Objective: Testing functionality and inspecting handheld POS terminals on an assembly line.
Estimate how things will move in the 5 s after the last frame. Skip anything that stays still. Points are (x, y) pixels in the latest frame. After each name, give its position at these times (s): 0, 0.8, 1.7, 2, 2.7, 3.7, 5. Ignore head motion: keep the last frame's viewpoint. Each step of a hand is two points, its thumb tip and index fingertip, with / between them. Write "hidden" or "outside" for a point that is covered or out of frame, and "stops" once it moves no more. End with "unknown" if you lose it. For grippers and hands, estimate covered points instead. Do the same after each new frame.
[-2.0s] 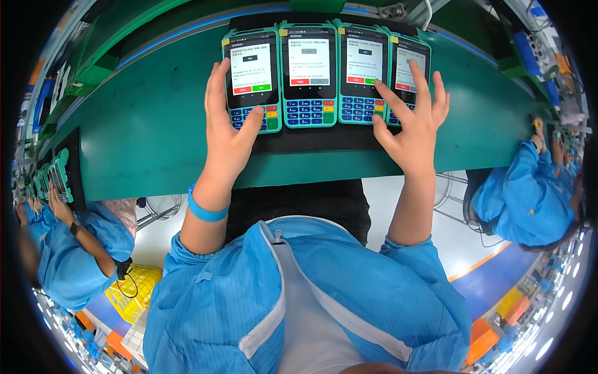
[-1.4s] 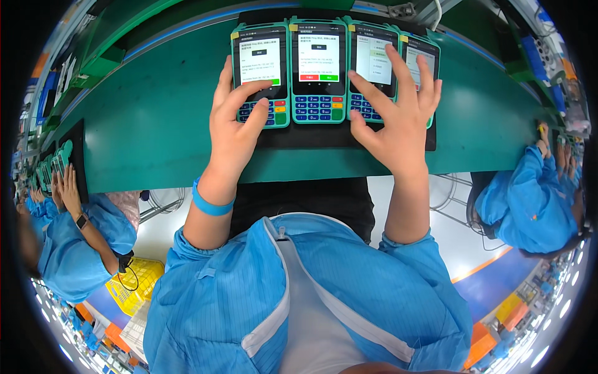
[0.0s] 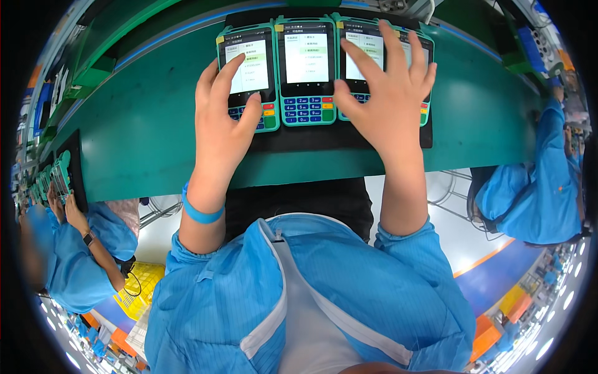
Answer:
black mat with four green POS terminals: (334, 79) (334, 79) (334, 79) (343, 81) (338, 79) (342, 91) (342, 91)
black mat with three green POS terminals: (62, 176) (62, 176) (62, 176) (62, 176) (62, 176) (89, 170) (114, 160)
left hand: (252, 98)/(242, 58) (252, 100)/(240, 57) (204, 109)/(209, 112) (211, 109)/(213, 108) (215, 111)/(213, 101) (132, 198)/(128, 181) (154, 180)/(136, 164)
right hand: (345, 86)/(348, 54) (410, 90)/(417, 61) (444, 90)/(443, 71) (452, 94)/(444, 74) (443, 94)/(444, 73) (267, 105)/(256, 68) (255, 90)/(248, 55)

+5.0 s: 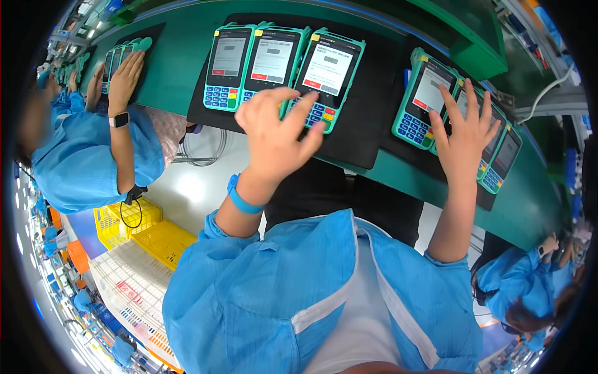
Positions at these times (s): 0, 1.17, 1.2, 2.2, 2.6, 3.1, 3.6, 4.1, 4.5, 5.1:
black mat with three green POS terminals: (276, 75) (252, 57) (253, 56) (234, 52) (244, 56) (249, 59) (247, 61) (253, 65) (411, 126) (464, 159)
left hand: (311, 123)/(308, 97) (178, 42)/(187, 46) (180, 41)/(188, 45) (176, 46)/(178, 47) (183, 47)/(186, 47) (191, 48)/(189, 42) (190, 49)/(190, 43) (197, 50)/(194, 44) (337, 83)/(325, 59) (415, 125)/(409, 84)
right hand: (434, 113)/(444, 89) (480, 189)/(490, 176) (481, 190)/(493, 177) (489, 189)/(502, 178) (431, 166)/(443, 140) (421, 161)/(432, 137) (420, 160)/(431, 138) (406, 156)/(414, 129) (462, 174)/(498, 153) (496, 184)/(512, 166)

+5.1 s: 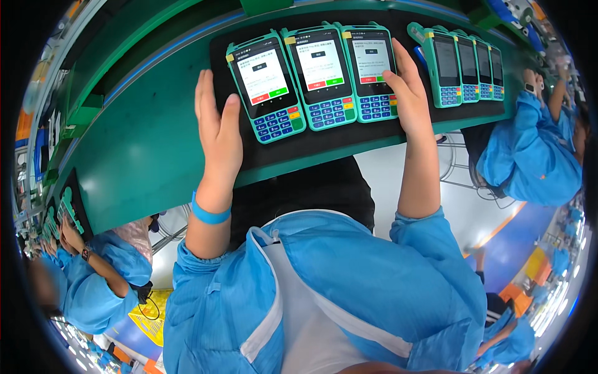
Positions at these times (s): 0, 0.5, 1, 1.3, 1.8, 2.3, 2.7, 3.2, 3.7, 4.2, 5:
black mat with four green POS terminals: (468, 71) (468, 71) (468, 71) (468, 71) (468, 71) (468, 71) (468, 71) (458, 58) (472, 63) (492, 66) hidden
black mat with three green POS terminals: (323, 80) (319, 82) (319, 82) (319, 82) (319, 82) (319, 82) (319, 70) (313, 78) stops
left hand: (236, 98)/(211, 73) (266, 92)/(228, 64) (257, 106)/(231, 66) (263, 107)/(251, 69) (263, 101)/(253, 64) (196, 111)/(181, 95) (214, 81)/(217, 93) (229, 101)/(217, 108) (206, 125)/(202, 115) (206, 121)/(201, 109) (237, 125)/(214, 94)
right hand: (383, 72)/(394, 42) (348, 81)/(388, 33) (384, 81)/(394, 35) (354, 85)/(338, 56) (375, 78)/(368, 50) (429, 94)/(430, 76) (433, 110)/(431, 101) (416, 67)/(404, 49) (442, 73)/(428, 56) (461, 70)/(456, 58) (374, 59)/(380, 33)

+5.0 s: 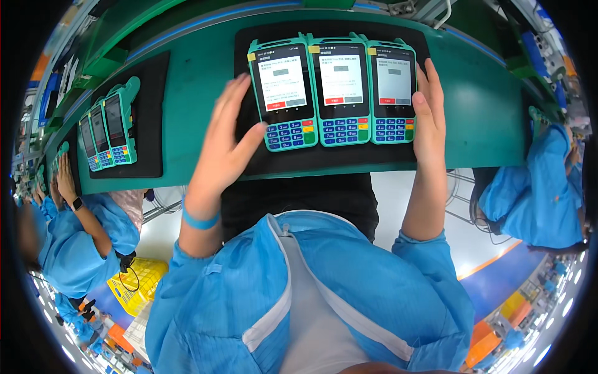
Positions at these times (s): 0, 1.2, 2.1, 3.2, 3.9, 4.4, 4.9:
left hand: (256, 125)/(238, 85) (205, 122)/(204, 120) (167, 149)/(151, 134) (145, 155)/(131, 143) (187, 118)/(173, 95) (155, 126)/(141, 109) (132, 156)/(125, 145)
right hand: (414, 91)/(424, 63) (412, 103)/(413, 70) (427, 95)/(431, 67) stops

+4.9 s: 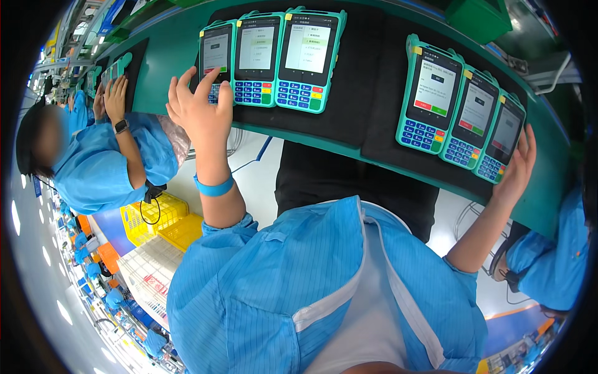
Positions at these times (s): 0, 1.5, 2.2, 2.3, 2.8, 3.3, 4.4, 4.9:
black mat with three green POS terminals: (470, 120) (470, 120) (470, 120) (470, 120) (470, 120) (470, 120) (452, 116) (556, 177)
black mat with three green POS terminals: (263, 64) (263, 64) (263, 64) (263, 64) (263, 64) (263, 64) (241, 62) (239, 64)
left hand: (222, 85)/(217, 70) (411, 134)/(428, 109) (411, 109)/(422, 69) (410, 108)/(421, 68) (409, 109)/(419, 61) (325, 82)/(329, 46) (184, 53)/(182, 63) (188, 49)/(186, 46)
right hand: (518, 148)/(526, 126) (477, 156)/(479, 135) (493, 160)/(501, 140) (483, 151)/(494, 127) (507, 145)/(515, 134) (504, 143)/(522, 132) (513, 139)/(523, 124) (531, 149)/(543, 138)

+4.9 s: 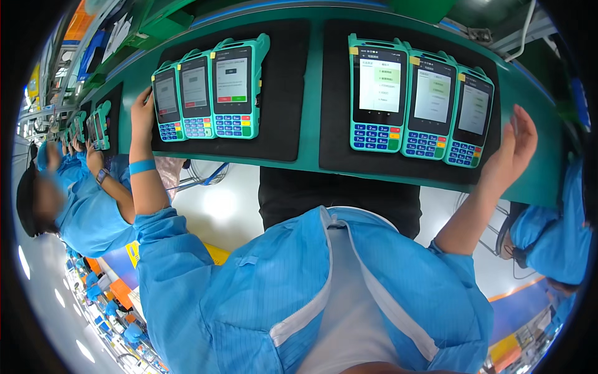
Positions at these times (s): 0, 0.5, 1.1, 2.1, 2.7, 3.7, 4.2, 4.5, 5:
black mat with three green POS terminals: (204, 95) (263, 92) (439, 106) (456, 112) stops
left hand: (153, 92)/(153, 88) (191, 83)/(189, 79) (347, 80)/(334, 57) (373, 76)/(345, 33) (403, 97)/(371, 39) (391, 92)/(369, 37) (410, 104)/(394, 46) (289, 126)/(268, 92) (197, 161)/(194, 141)
right hand: (508, 123)/(520, 108) (455, 141)/(467, 115) (508, 111)/(505, 90) (500, 138)/(504, 96) (495, 138)/(504, 96) (491, 131)/(504, 93) (500, 135)/(507, 102) (502, 145)/(508, 109) (506, 146)/(512, 113)

